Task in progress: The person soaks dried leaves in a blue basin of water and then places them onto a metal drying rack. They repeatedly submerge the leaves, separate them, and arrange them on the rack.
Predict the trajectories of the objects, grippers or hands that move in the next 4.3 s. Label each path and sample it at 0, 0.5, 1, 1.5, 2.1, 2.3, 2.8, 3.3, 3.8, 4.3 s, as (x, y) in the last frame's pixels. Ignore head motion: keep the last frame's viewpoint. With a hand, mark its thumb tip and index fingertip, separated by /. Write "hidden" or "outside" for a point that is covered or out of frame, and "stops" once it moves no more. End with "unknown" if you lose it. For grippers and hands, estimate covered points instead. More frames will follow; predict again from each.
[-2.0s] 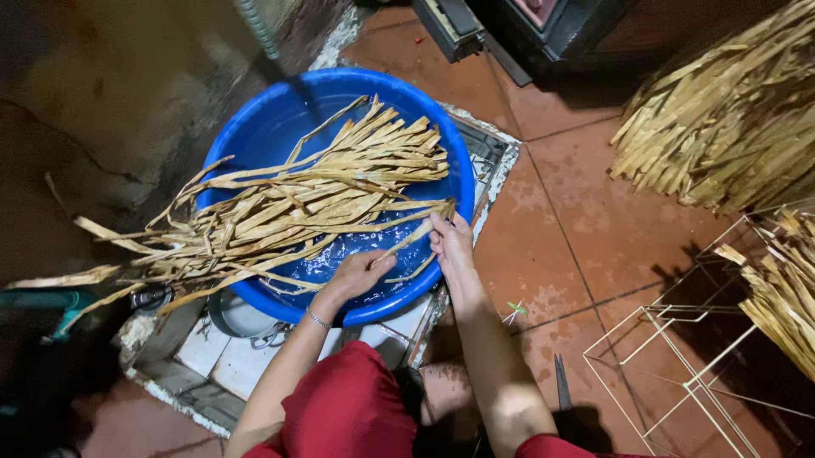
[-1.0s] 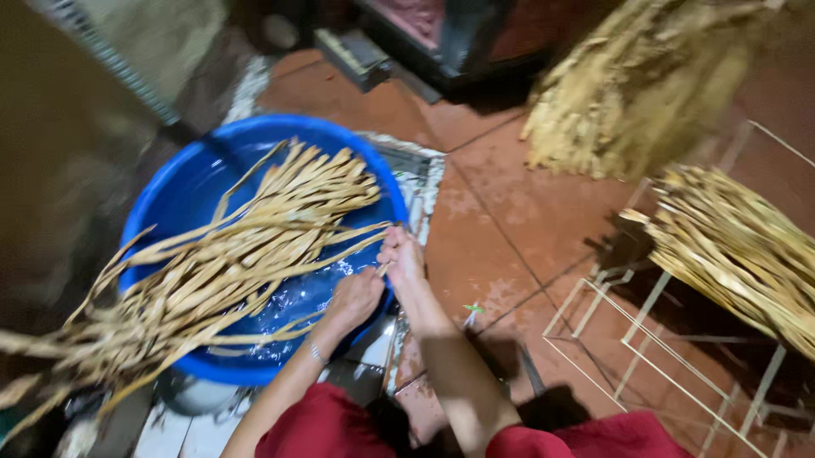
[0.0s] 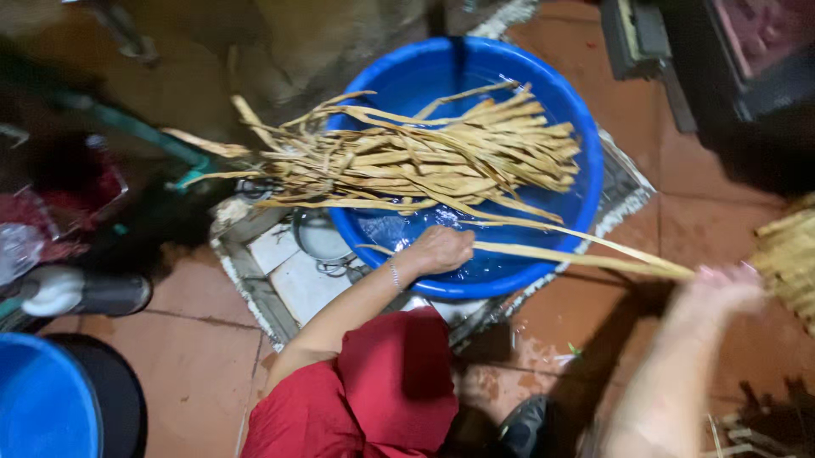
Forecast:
small bunch of dried leaves: (573, 258) (487, 253) (498, 283) (510, 269) (535, 256) (537, 256) (567, 253) (493, 259) (479, 267) (502, 261)
left hand: (472, 251)/(466, 249) (427, 227)/(427, 226) (484, 221)/(483, 218) (528, 240)/(522, 237) (519, 261)/(514, 257) (515, 259)/(509, 257) (466, 244)/(464, 240) (442, 221)/(441, 219) (480, 170)/(480, 165) (507, 237)/(504, 234)
right hand: (747, 253)/(736, 261) (546, 216)/(539, 212) (555, 239)/(552, 236) (549, 225)/(542, 219) (602, 236)/(600, 239) (641, 242)/(641, 246) (758, 278)/(746, 274) (579, 229)/(563, 224) (536, 228)/(526, 223) (553, 225)/(544, 219)

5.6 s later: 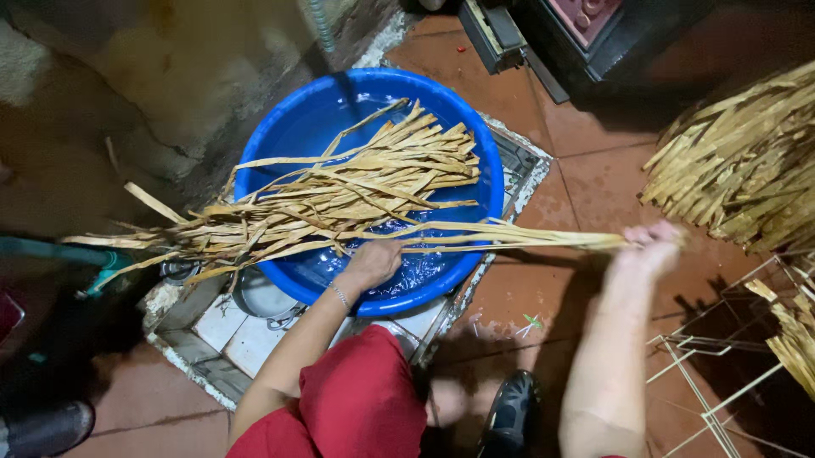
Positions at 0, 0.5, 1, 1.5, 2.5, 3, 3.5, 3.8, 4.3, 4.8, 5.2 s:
small bunch of dried leaves: (509, 237) (433, 271) (433, 273) (450, 259) (506, 236) (440, 269) (430, 279) (435, 275) (483, 254) (490, 249) (438, 268)
left hand: (399, 255)/(395, 254) (405, 198)/(405, 194) (398, 199)/(399, 195) (458, 230)/(458, 227) (412, 266)/(418, 234) (373, 283)/(375, 274) (415, 217)/(414, 213) (444, 233)/(445, 233) (446, 250)/(442, 251) (397, 272)/(402, 266) (422, 201)/(425, 193)
right hand: (655, 217)/(660, 217) (460, 228)/(456, 229) (468, 226)/(456, 225) (471, 220)/(459, 214) (638, 208)/(627, 211) (497, 214)/(490, 215) (466, 229)/(460, 228) (463, 226)/(456, 224) (575, 228)/(564, 231) (603, 219)/(596, 222) (472, 223)/(472, 227)

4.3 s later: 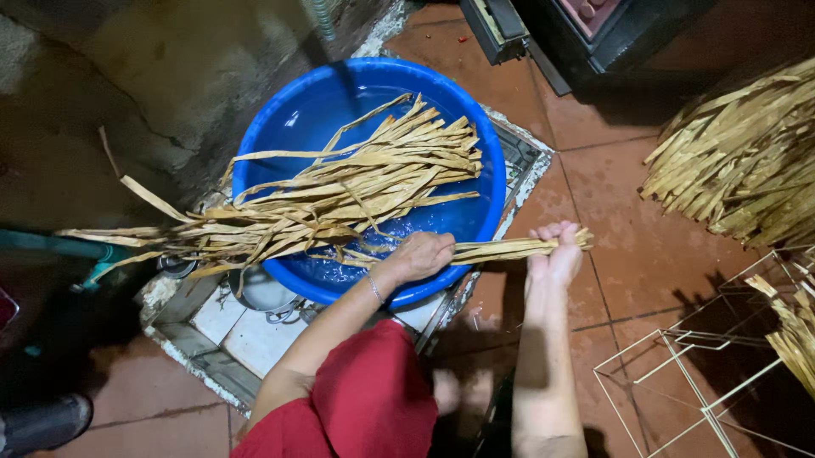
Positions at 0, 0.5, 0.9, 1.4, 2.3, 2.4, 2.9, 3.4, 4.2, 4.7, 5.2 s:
small bunch of dried leaves: (484, 251) (491, 246) (439, 265) (446, 262) (487, 252) (493, 249) (525, 238) (490, 241) (446, 273) (460, 262) (474, 250)
left hand: (448, 247)/(443, 248) (398, 269)/(403, 263) (423, 197)/(426, 190) (447, 208)/(443, 211) (472, 260)/(464, 255) (469, 260)/(463, 255) (443, 257)/(439, 255) (394, 276)/(392, 275) (439, 215)/(440, 211) (470, 233)/(470, 234) (468, 247)/(462, 250)
right hand: (576, 224)/(566, 227) (605, 215)/(598, 218) (473, 220)/(473, 224) (486, 217)/(476, 214) (576, 220)/(566, 225) (604, 223)/(591, 225) (687, 231)/(676, 231) (614, 213)/(594, 211) (490, 229)/(479, 225) (495, 219)/(489, 213) (519, 222)/(511, 223)

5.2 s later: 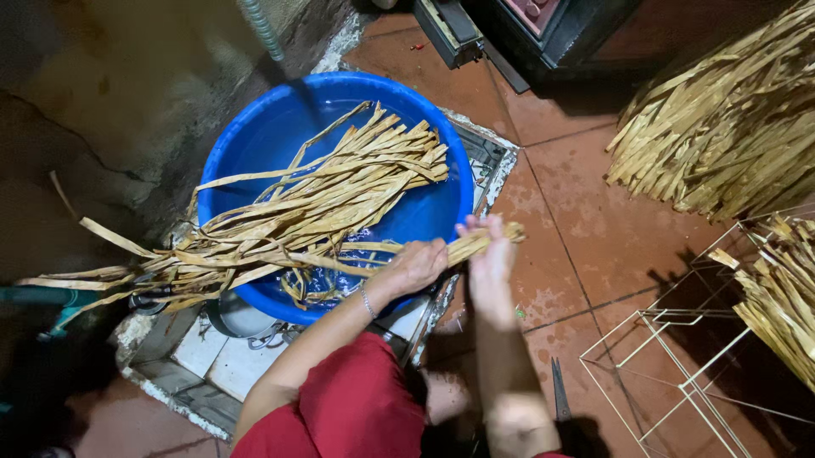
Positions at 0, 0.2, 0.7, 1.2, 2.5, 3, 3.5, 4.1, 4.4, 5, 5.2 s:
small bunch of dried leaves: (452, 252) (454, 250) (492, 231) (426, 255) (428, 262) (437, 251) (470, 253) (477, 230) (425, 256) (422, 266) (427, 257)
left hand: (446, 249)/(441, 253) (440, 261)/(434, 262) (411, 263)/(408, 264) (380, 285)/(383, 266) (432, 227)/(437, 229) (449, 236)/(440, 239) (447, 259)/(442, 254) (387, 270)/(386, 267) (375, 271)/(372, 267) (411, 224)/(409, 226) (426, 234)/(426, 237)
right hand: (493, 219)/(485, 222) (527, 209)/(523, 215) (633, 188)/(629, 195) (486, 212)/(478, 215) (453, 220)/(445, 209) (465, 217)/(452, 211) (558, 207)/(549, 215) (583, 195)/(573, 191) (468, 213)/(466, 214) (449, 225)/(440, 221) (444, 221)/(434, 215)

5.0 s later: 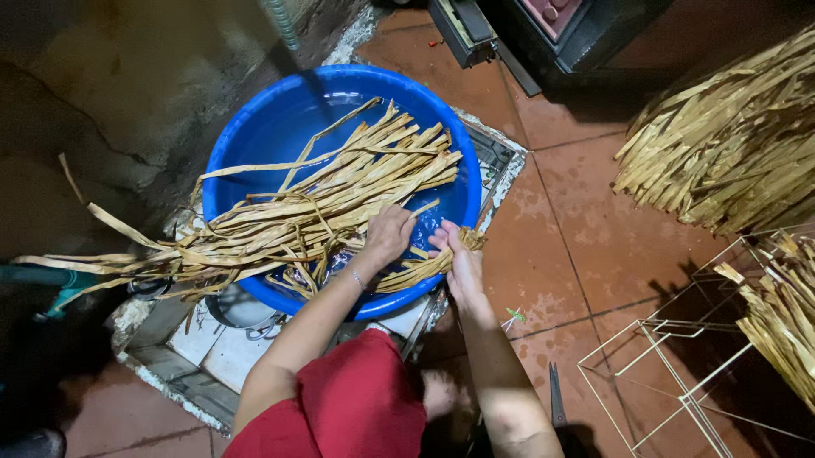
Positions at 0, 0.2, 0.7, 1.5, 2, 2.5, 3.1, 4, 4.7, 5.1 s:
small bunch of dried leaves: (424, 267) (430, 259) (464, 255) (478, 238) (422, 259) (429, 266) (442, 255) (453, 239) (433, 228) (431, 248)
left hand: (414, 225)/(412, 226) (430, 236)/(429, 238) (446, 252)/(440, 249) (390, 272)/(391, 253) (388, 218)/(390, 213) (397, 208)/(395, 206) (440, 235)/(439, 225) (445, 256)/(437, 256) (370, 269)/(374, 265) (370, 217)/(373, 214)
right hand: (452, 228)/(443, 223) (449, 223)/(438, 217) (537, 218)/(521, 225) (564, 206)/(559, 208) (468, 225)/(459, 224) (475, 220)/(466, 217) (466, 218)/(465, 212) (545, 196)/(534, 198) (480, 200)/(480, 199) (463, 216)/(465, 211)

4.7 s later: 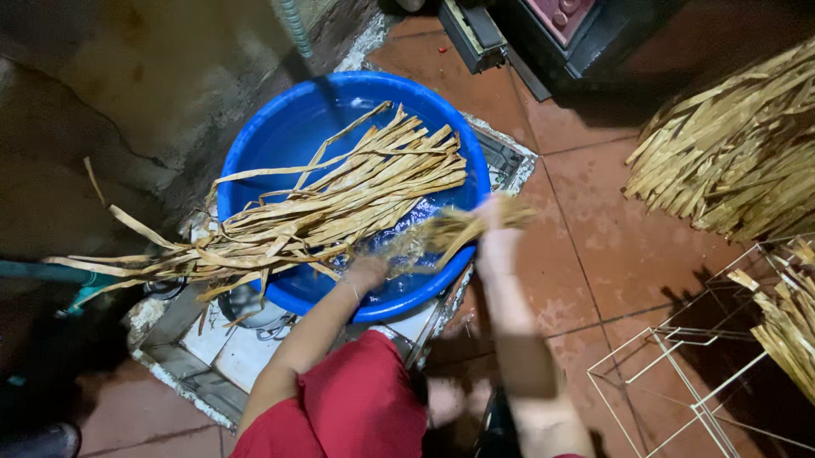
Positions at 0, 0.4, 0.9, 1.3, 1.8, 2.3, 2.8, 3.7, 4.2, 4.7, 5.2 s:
small bunch of dried leaves: (443, 234) (440, 254) (445, 260) (451, 255) (455, 256) (473, 252) (520, 242) (455, 225) (426, 236) (400, 245) (418, 209)
left hand: (380, 274)/(384, 270) (382, 222)/(384, 219) (400, 208)/(394, 209) (424, 243)/(427, 235) (461, 241)/(454, 242) (450, 259)/(442, 259) (403, 261)/(397, 260) (400, 270)/(397, 250) unknown
right hand: (490, 207)/(490, 206) (473, 223)/(476, 218) (478, 218)/(476, 213) (480, 218)/(481, 209) (482, 224)/(473, 223) (558, 207)/(550, 207) (645, 205)/(641, 214) (539, 185)/(527, 187) (411, 229)/(410, 240) (395, 237)/(398, 247) (420, 194)/(423, 184)

